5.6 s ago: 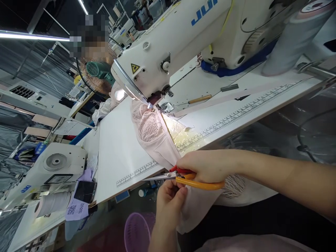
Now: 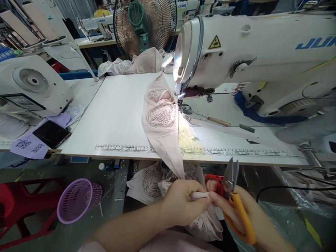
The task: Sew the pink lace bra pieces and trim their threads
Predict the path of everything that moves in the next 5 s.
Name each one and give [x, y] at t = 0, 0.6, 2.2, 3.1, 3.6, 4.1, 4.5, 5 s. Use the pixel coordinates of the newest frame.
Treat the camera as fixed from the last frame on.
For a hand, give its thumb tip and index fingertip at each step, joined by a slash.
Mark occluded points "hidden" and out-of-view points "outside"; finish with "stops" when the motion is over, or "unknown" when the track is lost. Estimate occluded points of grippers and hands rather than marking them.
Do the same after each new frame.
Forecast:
red and orange handled scissors: [230, 194] [222, 213] hidden [218, 204] [213, 198] [207, 190] [212, 194] [214, 194]
pink lace bra: [202, 217] [198, 213] [192, 203] [192, 209] [193, 206] [189, 203] [190, 205] [191, 206]
left hand: [211, 201]/[204, 203] [202, 194]/[197, 194] [193, 188]/[181, 189] [194, 196]/[184, 193] [194, 190]/[185, 191] [185, 187]/[180, 187] [189, 189]/[179, 192] [199, 193]/[188, 189]
right hand: [205, 195]/[211, 198] [221, 233]/[218, 228] unknown

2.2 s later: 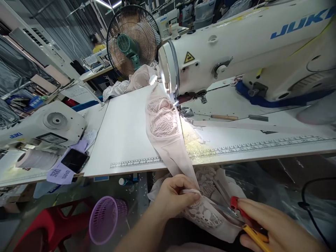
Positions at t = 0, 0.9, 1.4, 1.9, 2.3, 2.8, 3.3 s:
red and orange handled scissors: hidden [246, 212] [236, 205] [225, 197] [231, 201] [233, 200] [234, 198]
left hand: [206, 197]/[196, 198] [210, 205]/[200, 203] [207, 198]/[200, 201] [199, 196]/[194, 196] [204, 198]/[195, 202] [212, 202]/[204, 198] [217, 199]/[209, 202]

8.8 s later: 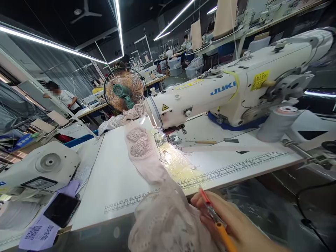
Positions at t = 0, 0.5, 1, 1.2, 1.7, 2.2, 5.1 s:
red and orange handled scissors: [215, 218] outside outside [231, 246] [224, 232] [214, 224] outside
pink lace bra: hidden [191, 233] outside outside outside outside [215, 242]
right hand: [203, 220]/[197, 214] outside outside [230, 250]/outside [228, 243]/[234, 244] [226, 239]/[233, 232] outside

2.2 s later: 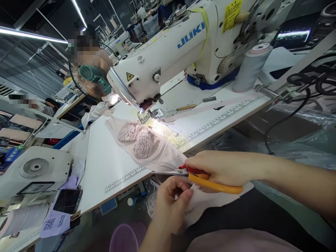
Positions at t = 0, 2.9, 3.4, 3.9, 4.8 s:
red and orange handled scissors: [192, 176] [220, 194] [216, 198] [212, 200] [218, 184]
pink lace bra: [197, 202] [195, 188] [188, 198] [193, 193] [201, 209]
left hand: [193, 189]/[187, 194] [210, 205]/[201, 199] [172, 200]/[173, 198] [195, 207]/[196, 206] [191, 199]/[180, 167]
right hand: [201, 183]/[205, 177] [206, 198]/[219, 206] unknown

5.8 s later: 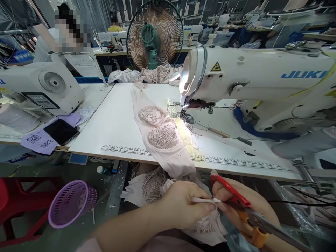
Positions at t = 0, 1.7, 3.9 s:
red and orange handled scissors: [248, 214] [203, 204] hidden
pink lace bra: [204, 223] [177, 208] [183, 204]
left hand: [215, 206]/[212, 217] [186, 189]/[178, 195] [187, 193]/[178, 198]
right hand: [216, 199]/[221, 205] [208, 226]/[201, 219] unknown

